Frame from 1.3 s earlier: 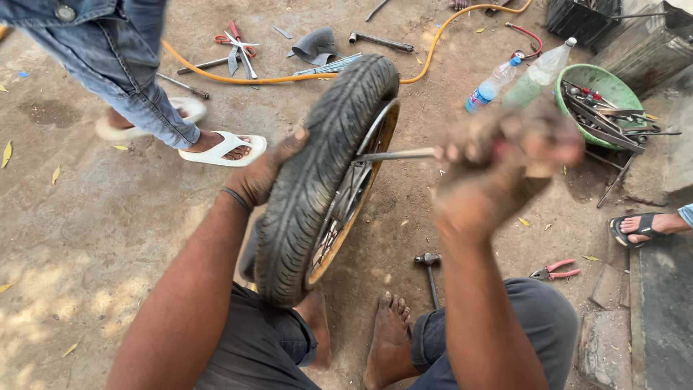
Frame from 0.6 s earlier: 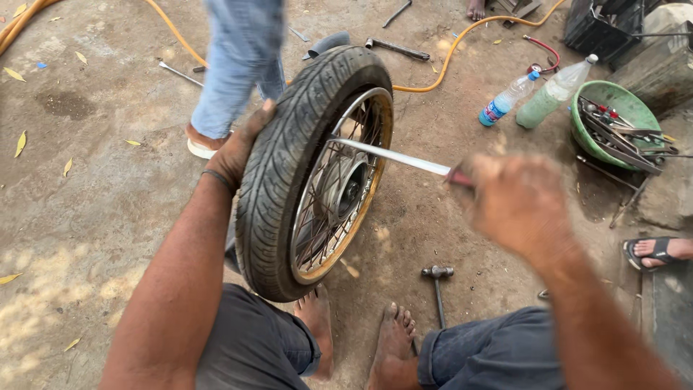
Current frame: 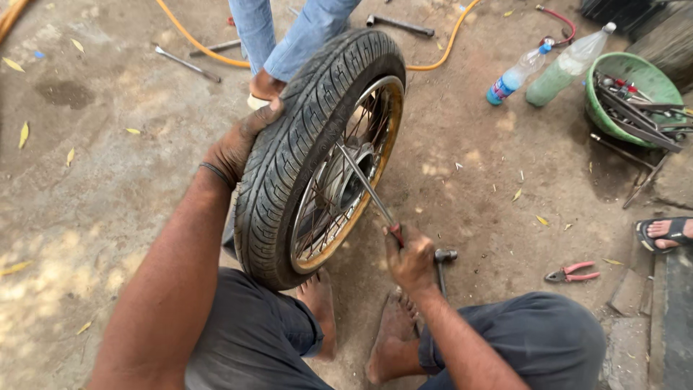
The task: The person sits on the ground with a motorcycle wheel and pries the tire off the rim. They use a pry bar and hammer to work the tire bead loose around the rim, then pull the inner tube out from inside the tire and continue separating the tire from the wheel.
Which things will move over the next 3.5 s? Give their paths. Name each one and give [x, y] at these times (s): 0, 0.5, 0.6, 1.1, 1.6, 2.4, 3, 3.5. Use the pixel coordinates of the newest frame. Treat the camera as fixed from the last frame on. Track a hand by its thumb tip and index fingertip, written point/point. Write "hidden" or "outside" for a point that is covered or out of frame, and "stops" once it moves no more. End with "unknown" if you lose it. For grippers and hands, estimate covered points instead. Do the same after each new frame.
spoked motorcycle wheel with black tire: [321, 160] [324, 163] [325, 162] [316, 168] [311, 172] [315, 171] [315, 198] [296, 194]
long red-handled screwdriver: [377, 200] [393, 199] [403, 199] [418, 166] [427, 147] [418, 144] [412, 164] [410, 247]
left hand: [275, 103]/[301, 116] [275, 120]/[303, 126] [276, 123]/[303, 128] [253, 128]/[298, 136] [235, 124]/[293, 134] [240, 164]/[287, 166] [247, 209]/[287, 202] [218, 212]/[257, 203]
right hand: [387, 227]/[395, 233] [412, 230]/[417, 234] [434, 230]/[436, 223] [444, 182]/[448, 158] [445, 161]/[443, 139] [452, 151]/[452, 127] [455, 150]/[462, 148] [462, 258]/[449, 251]

